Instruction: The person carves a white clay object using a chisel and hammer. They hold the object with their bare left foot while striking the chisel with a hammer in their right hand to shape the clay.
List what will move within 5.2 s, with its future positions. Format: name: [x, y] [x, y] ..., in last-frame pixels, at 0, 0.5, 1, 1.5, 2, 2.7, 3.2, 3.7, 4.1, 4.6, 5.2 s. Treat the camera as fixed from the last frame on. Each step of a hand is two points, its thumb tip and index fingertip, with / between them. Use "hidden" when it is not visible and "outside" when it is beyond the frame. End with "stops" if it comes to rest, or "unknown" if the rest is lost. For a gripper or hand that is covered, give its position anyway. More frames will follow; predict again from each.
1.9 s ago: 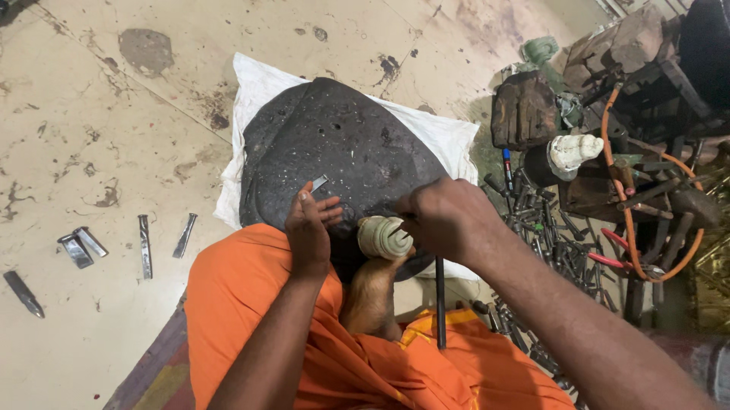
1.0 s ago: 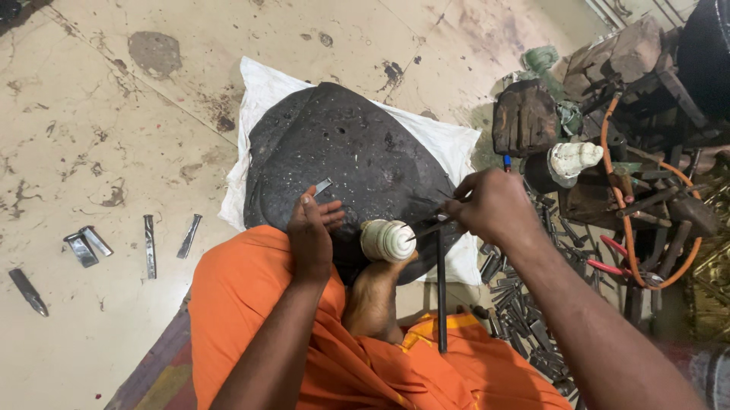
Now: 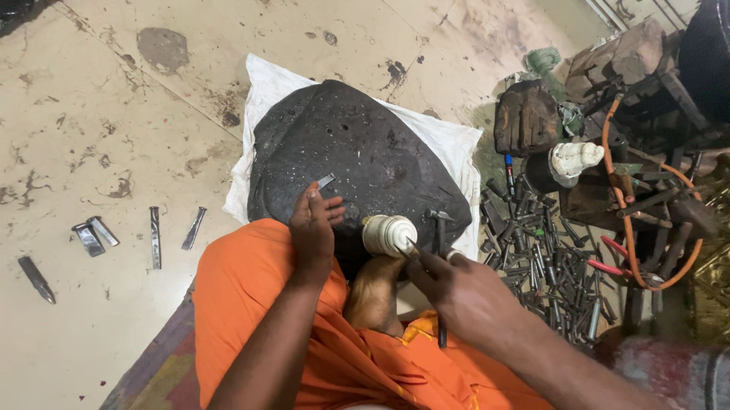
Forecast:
dark metal hammer: [441, 253] [441, 253] [441, 253] [441, 253] [441, 253] [441, 253] [441, 253] [441, 253] [441, 253] [441, 253] [472, 278]
metal divider compass: [416, 248] [446, 249] [452, 234] [447, 221] hidden hidden hidden [512, 227] [486, 271] [479, 284] [480, 286]
white ringed clay carving: [389, 236] [399, 236] [405, 244] [406, 242] [403, 241] [396, 237] [384, 242] [394, 236] stops
left hand: [312, 189]/[320, 179] [388, 214]/[392, 202] [421, 235]/[423, 235] [414, 237]/[419, 230] [409, 238]/[413, 227] [382, 223]/[389, 203] [385, 215]/[391, 211] [286, 225]/[283, 205] [84, 311]/[70, 300] [157, 301]/[156, 286] [130, 233]/[108, 218]
right hand: [435, 291]/[419, 265] [486, 282]/[453, 269] [481, 244]/[473, 247] [468, 241]/[478, 249] [458, 223]/[454, 213] [424, 216]/[427, 213] [416, 239]/[415, 233] [529, 252]/[525, 238] [495, 283]/[497, 277] [478, 281]/[482, 278] [439, 300]/[447, 281]

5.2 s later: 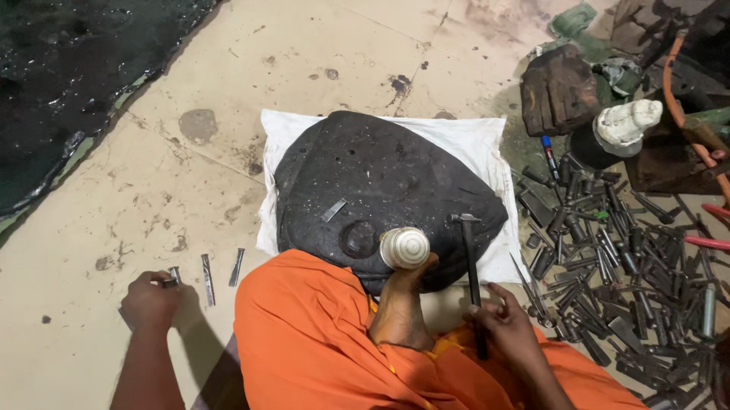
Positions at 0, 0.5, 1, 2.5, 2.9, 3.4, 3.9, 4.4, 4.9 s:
dark metal hammer: [473, 282] [489, 256] [440, 233] [310, 160] [319, 200] [280, 188] [277, 181] [278, 215] [401, 166]
short wide steel chisel: [167, 282] [289, 246] [409, 211] [409, 220] [402, 223] [398, 224] [394, 228] [385, 234] [398, 219]
left hand: [187, 279]/[170, 270] [290, 227]/[286, 211] [411, 217]/[421, 204] [411, 218]/[404, 187] [404, 220]/[400, 202] [399, 223]/[390, 206] [397, 229]/[385, 215] [387, 237]/[377, 221] [399, 217]/[397, 201]
right hand: [477, 306]/[487, 285] [515, 278]/[509, 270] [531, 294]/[530, 270] [487, 207]/[479, 172] [496, 243]/[481, 212] [482, 232]/[453, 190] [490, 248]/[454, 199] [496, 276]/[457, 224] [524, 247]/[525, 206]

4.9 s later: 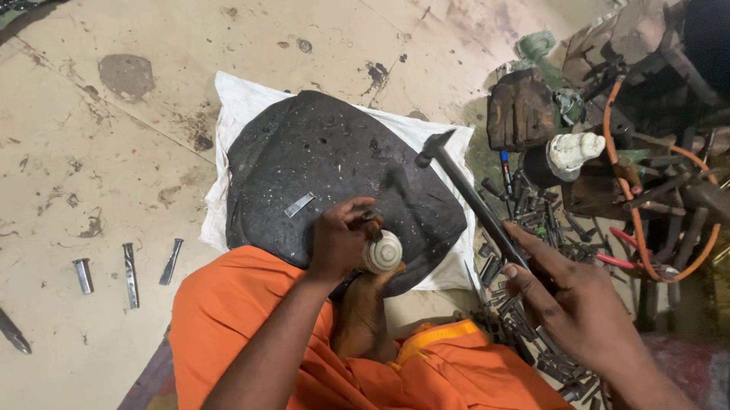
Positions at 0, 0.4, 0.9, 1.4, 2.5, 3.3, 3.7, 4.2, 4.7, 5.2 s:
dark metal hammer: [479, 208] [462, 161] [470, 198] [464, 242] [509, 225] [503, 247] [477, 282] [480, 278] [501, 262] [465, 222]
short wide steel chisel: [372, 223] [376, 223] [375, 221] [381, 219] [391, 221] [395, 224] [403, 226] [402, 227] [377, 203] [380, 216]
left hand: [376, 223]/[375, 205] [377, 224]/[377, 200] [378, 223]/[377, 197] [380, 222]/[384, 196] [392, 222]/[403, 201] [396, 223]/[408, 207] [403, 226]/[417, 212] [399, 226]/[416, 215] [382, 203]/[390, 185] [382, 220]/[393, 202]
right hand: [512, 274]/[513, 230] [522, 226]/[515, 185] [503, 247]/[494, 215] [501, 260]/[495, 235] [515, 273]/[510, 246] [501, 301]/[501, 274] [492, 318]/[493, 296] [474, 340]/[476, 317] [502, 315]/[518, 280] [490, 272]/[492, 236]

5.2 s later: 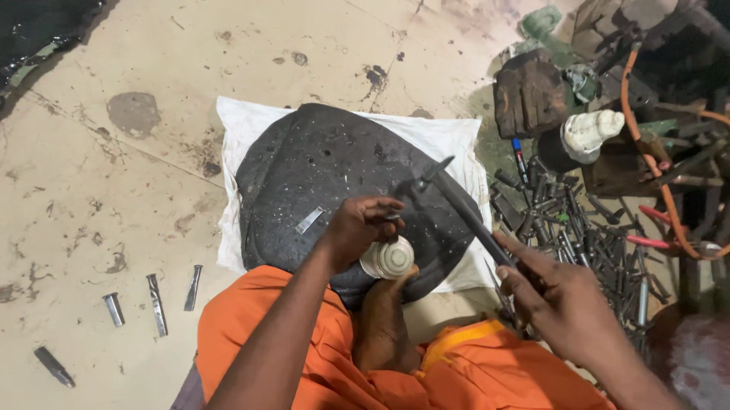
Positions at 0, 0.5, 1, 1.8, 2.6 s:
dark metal hammer: [476, 225] [446, 162] [417, 244] [406, 261] [402, 272]
short wide steel chisel: [390, 224] [378, 231] [373, 237] [364, 251] [359, 252]
left hand: [393, 229]/[402, 209] [380, 232]/[381, 210] [381, 243]/[372, 224] [370, 250]/[363, 234] [368, 257]/[355, 241]
right hand: [507, 275]/[506, 237] [487, 239]/[475, 198] [479, 279]/[441, 229] [484, 328]/[444, 261] [497, 336]/[444, 279]

